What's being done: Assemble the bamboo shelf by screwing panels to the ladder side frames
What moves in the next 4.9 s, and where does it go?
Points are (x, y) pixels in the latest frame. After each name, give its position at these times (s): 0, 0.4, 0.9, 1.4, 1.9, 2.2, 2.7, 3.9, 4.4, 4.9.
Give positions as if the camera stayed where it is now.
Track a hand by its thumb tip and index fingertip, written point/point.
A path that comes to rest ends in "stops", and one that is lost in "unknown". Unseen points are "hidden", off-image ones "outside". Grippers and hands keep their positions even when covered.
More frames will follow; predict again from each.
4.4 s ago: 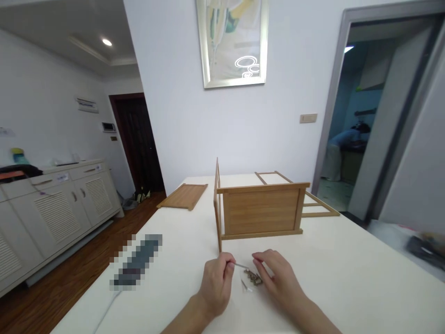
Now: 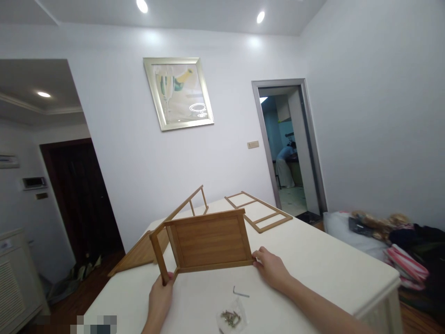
bamboo ladder side frame: (256, 211) (256, 211) (256, 211) (256, 211) (260, 210) (263, 214) (257, 198) (245, 218) (248, 216) (243, 216)
left hand: (173, 274)/(172, 276) (176, 267)/(172, 283) (177, 265)/(173, 283) (194, 264)/(183, 268) (268, 272)/(257, 250) (261, 272)/(251, 256) (268, 269)/(258, 253) (263, 260)/(270, 264) (256, 264)/(261, 260) (259, 271)/(260, 255)
right hand: (258, 261)/(253, 260) (256, 253)/(252, 254) (264, 238)/(257, 227) (262, 238)/(259, 224) (263, 236)/(260, 233) (261, 239)/(260, 241) (270, 211)/(266, 213) (256, 253)/(252, 250) (260, 257)/(256, 250) (264, 251)/(261, 248)

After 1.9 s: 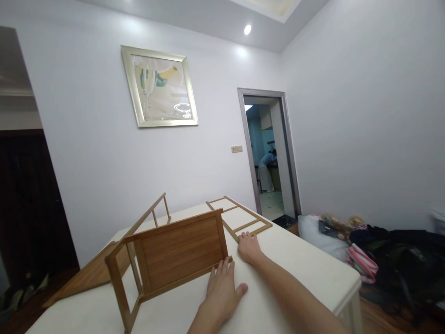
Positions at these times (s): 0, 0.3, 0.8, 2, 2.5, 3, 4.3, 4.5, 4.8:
bamboo ladder side frame: (237, 216) (239, 220) (233, 203) (224, 224) (226, 222) (222, 222) stops
left hand: (243, 283)/(233, 258) (235, 282)/(226, 265) (242, 279)/(234, 262) (238, 270)/(245, 274) (230, 275)/(236, 269) (233, 282)/(236, 264) (234, 283)/(236, 257) (234, 283)/(237, 257) (236, 286)/(237, 258)
right hand: (241, 242)/(238, 238) (239, 245)/(237, 247) (247, 216)/(244, 218) (231, 262)/(228, 259) (235, 266)/(232, 258) (239, 259)/(237, 256) (236, 263)/(235, 262) stops

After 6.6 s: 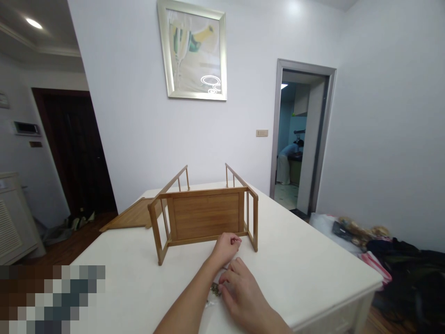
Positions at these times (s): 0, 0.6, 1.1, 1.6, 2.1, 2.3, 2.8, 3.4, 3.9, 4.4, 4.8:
small metal screw: hidden hidden hidden (226, 277) (260, 253) (272, 226) (257, 187) (259, 189) hidden hidden hidden
left hand: (238, 241)/(242, 242) (240, 243)/(245, 245) (241, 242)/(245, 242) (241, 234)/(243, 236) (258, 245)/(259, 234) (259, 242)/(259, 239) (260, 241)/(260, 239) stops
right hand: (227, 284)/(221, 287) (228, 291)/(223, 289) (230, 284)/(224, 286) (234, 279)/(227, 280) (263, 251)/(263, 256) (273, 223)/(273, 225) (258, 185)/(257, 184) (259, 187)/(259, 187) (257, 189)/(256, 187) (254, 190)/(251, 187) (254, 190)/(251, 186)

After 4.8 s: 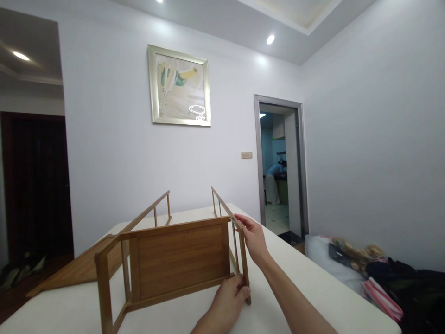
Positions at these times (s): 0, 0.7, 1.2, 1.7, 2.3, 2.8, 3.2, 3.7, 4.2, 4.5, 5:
small metal screw: hidden hidden hidden hidden hidden hidden hidden hidden hidden (241, 222) (250, 278)
right hand: (236, 219)/(234, 214) (237, 215)/(235, 216) (236, 215)/(234, 217) (235, 214)/(232, 217) (234, 215)/(233, 218) (234, 214)/(233, 219) (234, 214)/(234, 216) (233, 214)/(232, 217) (234, 214)/(234, 216) (242, 217)/(243, 220) (255, 279)/(251, 278)

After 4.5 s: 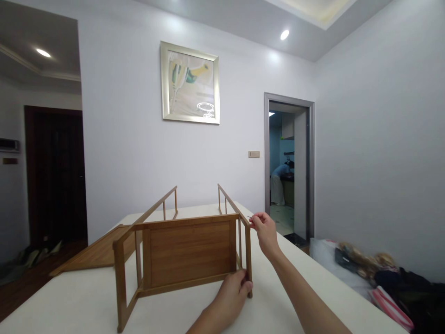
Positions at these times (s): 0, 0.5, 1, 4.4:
bamboo ladder side frame: (237, 232) (237, 231) (236, 229) (235, 223)
small metal screw: (250, 221) (257, 276) (252, 298) hidden
left hand: (251, 282)/(253, 285) (250, 282)/(254, 286) (247, 290)/(256, 282) (250, 282)/(248, 278)
right hand: (251, 216)/(251, 219) (262, 278)/(258, 276) (263, 305)/(250, 308) (253, 262)/(251, 265)

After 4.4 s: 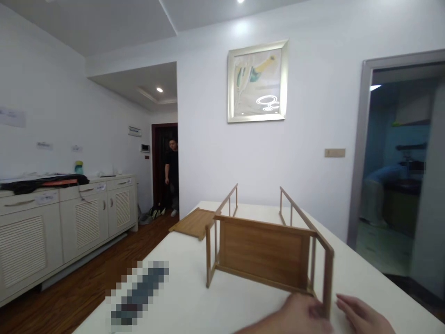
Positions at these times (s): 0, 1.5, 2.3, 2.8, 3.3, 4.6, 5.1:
bamboo ladder side frame: (308, 241) (315, 247) (311, 247) stops
left hand: (332, 320)/(327, 311) (329, 328)/(336, 327) (327, 328)/(335, 325) stops

